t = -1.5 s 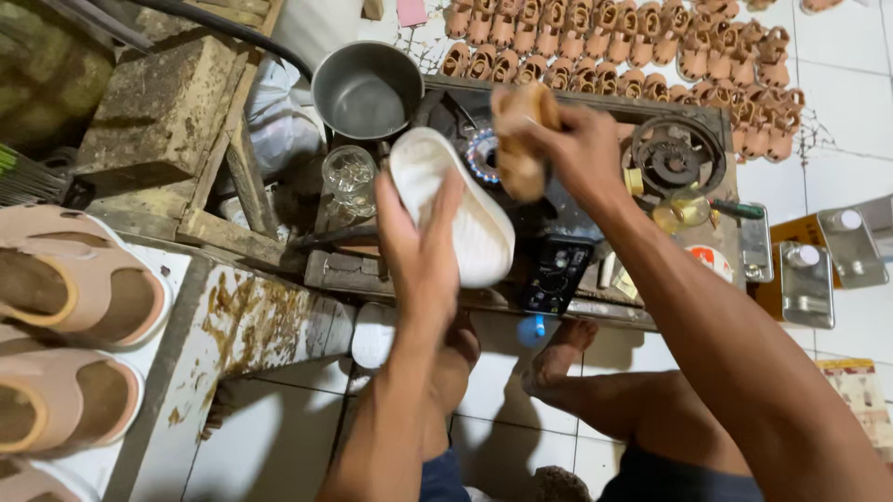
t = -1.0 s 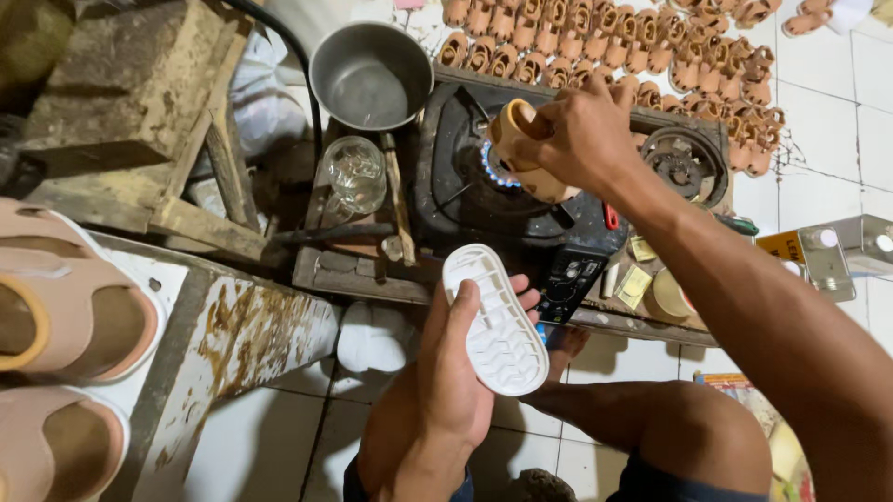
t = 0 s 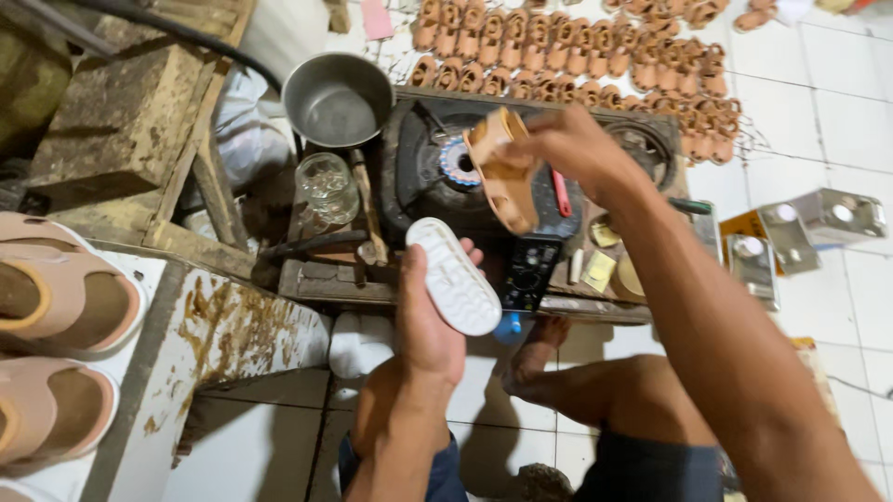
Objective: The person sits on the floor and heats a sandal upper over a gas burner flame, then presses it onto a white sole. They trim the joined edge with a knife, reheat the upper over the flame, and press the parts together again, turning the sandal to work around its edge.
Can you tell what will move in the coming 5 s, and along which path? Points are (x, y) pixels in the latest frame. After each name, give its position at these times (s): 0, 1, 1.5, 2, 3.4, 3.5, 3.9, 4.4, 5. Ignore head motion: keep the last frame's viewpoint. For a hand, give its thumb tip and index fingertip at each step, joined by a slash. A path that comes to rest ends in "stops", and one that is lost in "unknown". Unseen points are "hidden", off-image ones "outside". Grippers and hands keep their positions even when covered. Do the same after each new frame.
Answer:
tan sandal upper on a wooden last: (505, 167) (551, 470) (542, 460) outside outside outside outside outside outside
white sandal sole: (453, 276) (513, 435) (508, 439) (521, 481) outside outside outside outside outside
left hand: (410, 254)/(442, 230) (490, 453)/(504, 382) (486, 438)/(505, 386) outside/(514, 444) outside outside outside outside/(524, 480) outside
right hand: (508, 149)/(513, 150) outside/(586, 433) (524, 500)/(569, 424) outside outside outside outside outside outside

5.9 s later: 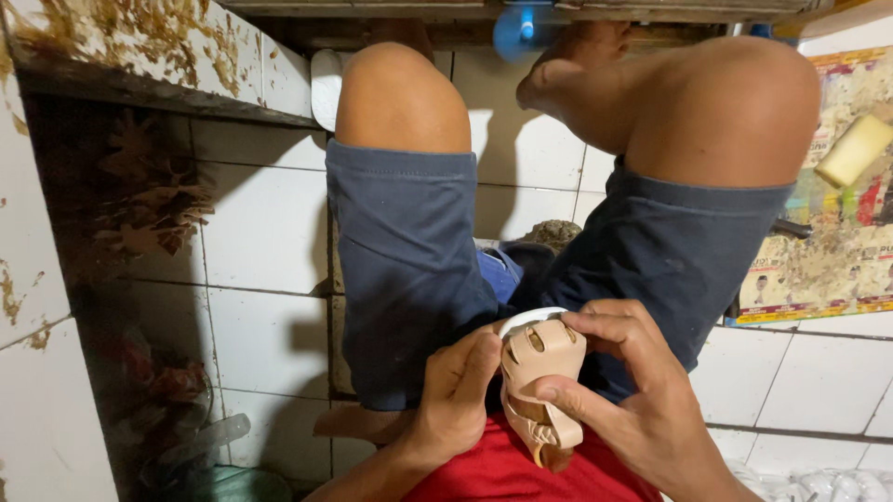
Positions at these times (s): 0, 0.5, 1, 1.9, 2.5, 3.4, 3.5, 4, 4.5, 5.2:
tan sandal upper on a wooden last: (541, 383) (541, 392) (511, 317) (602, 58) (568, 236) (533, 301) (543, 282) (612, 414) (545, 267) (548, 273)
white sandal sole: (532, 321) (536, 335) (555, 281) (593, 102) (531, 163) (571, 260) (582, 246) (625, 317) (586, 261) (594, 267)
dark metal cobbler's hammer: (787, 229) (787, 229) (787, 229) (787, 229) (787, 229) (787, 229) (787, 229) (761, 235) (755, 251) (731, 287)
left hand: (489, 340)/(526, 330) (517, 384)/(528, 342) (513, 296)/(511, 218) (646, 113)/(630, 13) (573, 291)/(539, 163) (544, 309)/(543, 219) (574, 307)/(561, 205) (669, 413)/(615, 364) (526, 240)/(553, 175) (531, 251)/(569, 196)
right hand: (545, 389)/(571, 325) (537, 392)/(580, 312) (532, 402)/(506, 322) (646, 136)/(674, 63) (576, 298)/(564, 223) (600, 300)/(587, 237) (615, 301)/(605, 244) (728, 235)/(779, 187) (735, 235)/(668, 216) (640, 301)/(610, 264)

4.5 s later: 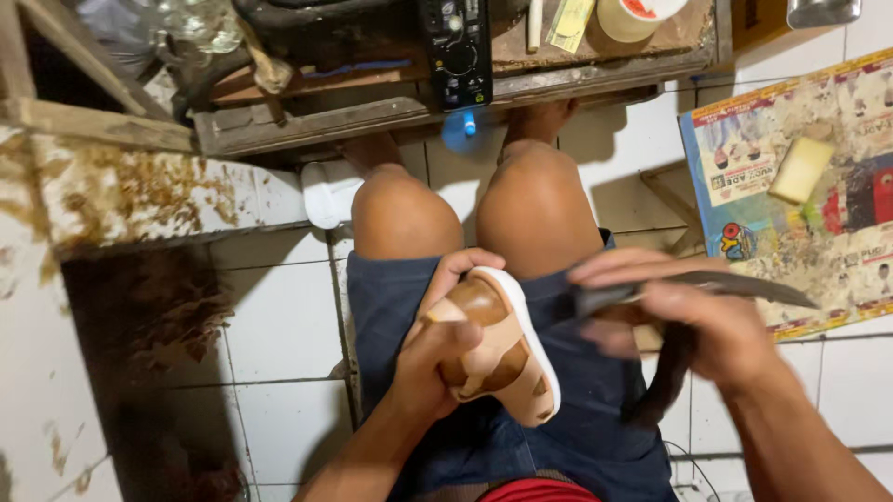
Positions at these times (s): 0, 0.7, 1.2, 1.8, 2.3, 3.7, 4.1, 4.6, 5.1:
tan sandal upper on a wooden last: (495, 346) (499, 351) (496, 345) (490, 329) (561, 408) (519, 378) (519, 370) (513, 362) (504, 353)
white sandal sole: (530, 335) (537, 340) (535, 332) (531, 319) (560, 345) (561, 355) (563, 349) (556, 335) (548, 320)
dark metal cobbler's hammer: (684, 300) (661, 341) (680, 378) (689, 408) (764, 376) (696, 357) (708, 405) (701, 412) (690, 433)
left hand: (470, 328)/(493, 260) (479, 334)/(512, 276) (473, 329)/(504, 267) (449, 298)/(475, 247) (492, 338)/(530, 325) (516, 343)/(541, 337) (509, 325)/(539, 331) (490, 303)/(529, 314) (505, 317)/(526, 314)
right hand: (662, 288)/(608, 275) (588, 363)/(558, 330) (611, 396)/(583, 367) (633, 406)/(596, 371) (733, 367)/(666, 327) (620, 381)/(590, 351) (616, 411)/(589, 374) (635, 419)/(600, 394) (601, 413)/(579, 373)

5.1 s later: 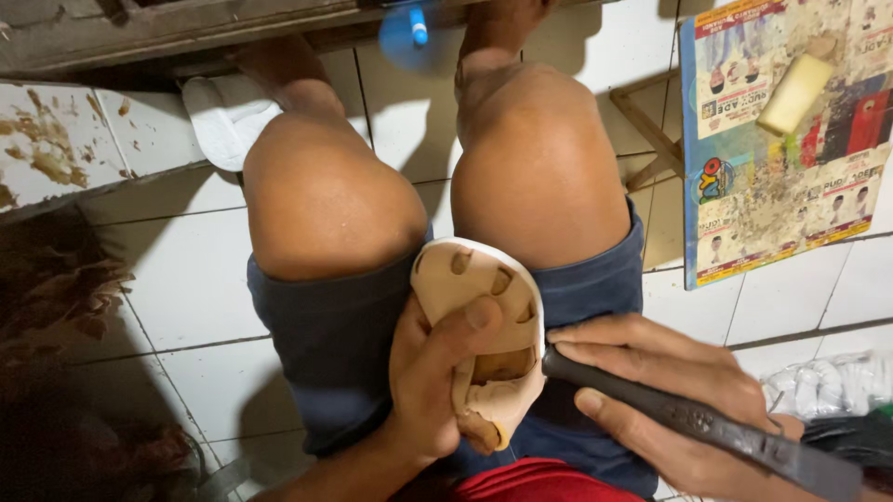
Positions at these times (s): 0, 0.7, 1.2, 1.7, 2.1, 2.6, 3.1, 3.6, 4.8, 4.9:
tan sandal upper on a wooden last: (479, 344) (485, 345) (492, 355) (500, 355) (501, 351) (523, 362) (519, 352) (437, 327) (417, 208) (417, 214)
white sandal sole: (533, 300) (538, 296) (541, 300) (544, 298) (542, 297) (550, 312) (543, 297) (509, 283) (483, 183) (483, 188)
dark metal cobbler's hammer: (691, 421) (688, 345) (708, 330) (731, 309) (727, 311) (739, 249) (728, 275) (695, 303) (663, 364) (655, 372)
left hand: (480, 304)/(501, 288) (482, 306)/(503, 284) (506, 335)/(506, 295) (536, 354)/(514, 309) (542, 362)/(518, 313) (566, 383)/(541, 334) (558, 365)/(534, 322) (414, 424)/(288, 163) (438, 208)/(385, 164) (451, 221)/(382, 165)
right hand: (590, 399)/(564, 353) (608, 350)/(572, 314) (617, 351)/(576, 316) (639, 348)/(586, 313) (633, 349)/(588, 317) (654, 331)/(595, 304) (618, 334)/(575, 298) (687, 293)/(601, 260) (604, 349)/(565, 285) (592, 342)/(562, 285)

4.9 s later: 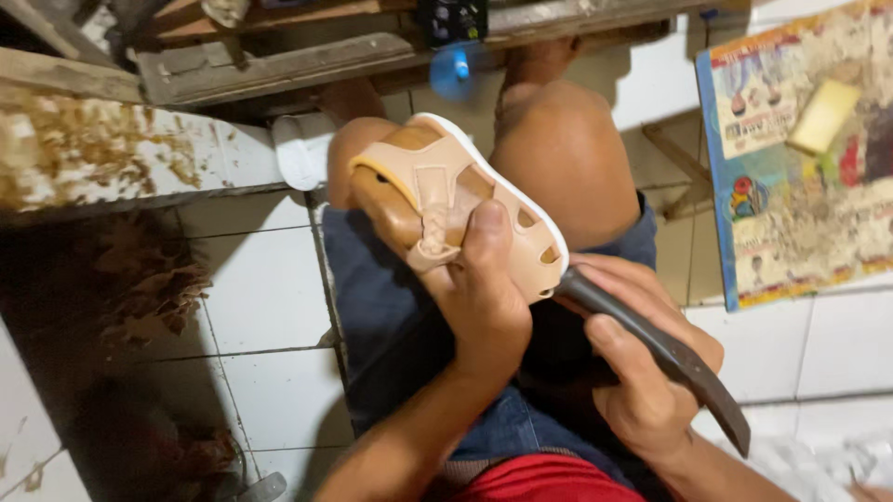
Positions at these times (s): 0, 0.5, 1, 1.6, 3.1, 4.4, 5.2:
tan sandal upper on a wooden last: (453, 209) (455, 216) (462, 263) (456, 249) (471, 257) (483, 295) (486, 300)
white sandal sole: (509, 188) (507, 193) (514, 235) (505, 220) (528, 226) (529, 271) (529, 278)
dark metal cobbler's hammer: (667, 351) (710, 273) (695, 354) (714, 340) (690, 317) (681, 296) (684, 291)
left hand: (480, 211)/(427, 172) (527, 249)/(499, 210) (492, 258)/(399, 199) (502, 243)/(380, 178) (535, 291)/(425, 191) (490, 297)/(504, 214) (476, 294)/(497, 211)
right hand: (605, 321)/(580, 276) (632, 302)/(601, 274) (649, 358)/(598, 315) (626, 345)/(596, 310) (635, 330)/(587, 308) (603, 331)/(567, 299) (611, 317)/(569, 287)

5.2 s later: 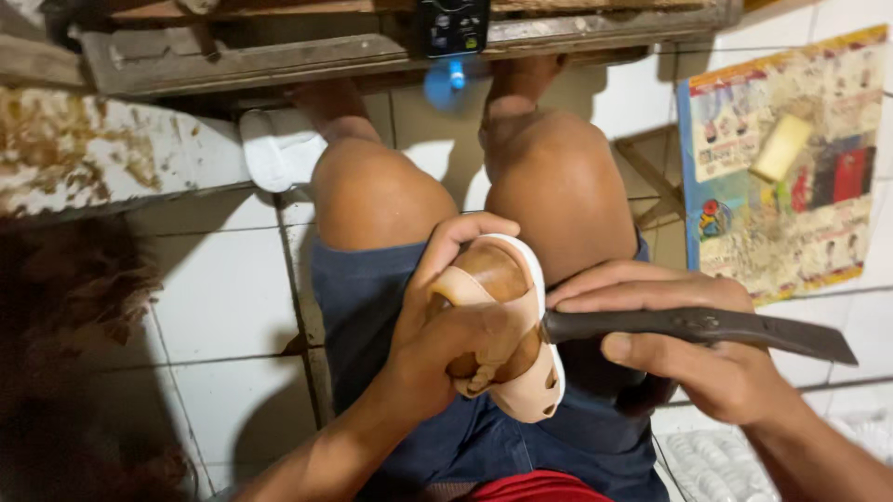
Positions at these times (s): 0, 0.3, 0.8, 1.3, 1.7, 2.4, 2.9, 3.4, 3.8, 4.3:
tan sandal upper on a wooden last: (495, 328) (499, 331) (520, 331) (576, 340) (580, 344) (572, 450) (606, 337) (646, 205) (645, 249) (465, 322)
white sandal sole: (540, 307) (546, 315) (548, 285) (553, 280) (563, 285) (579, 393) (608, 254) (657, 257) (668, 284) (515, 291)
dark metal cobbler's hammer: (695, 328) (692, 317) (718, 275) (698, 222) (757, 249) stops
left hand: (488, 324)/(505, 235) (519, 333)/(515, 251) (549, 411)/(528, 249) (629, 429)/(576, 255) (653, 424)/(573, 231) outside/(609, 402) (641, 253)/(641, 180) (671, 297)/(683, 194) (661, 358)/(661, 232) (479, 365)/(453, 322)
right hand: (616, 345)/(571, 312) (619, 328)/(579, 303) (657, 275)/(611, 262) (685, 208)/(701, 186) (580, 404)/(632, 330) outside/(553, 358) (607, 326)/(620, 300) (680, 234)/(669, 157) (666, 303)/(637, 201) (585, 351)/(502, 269)

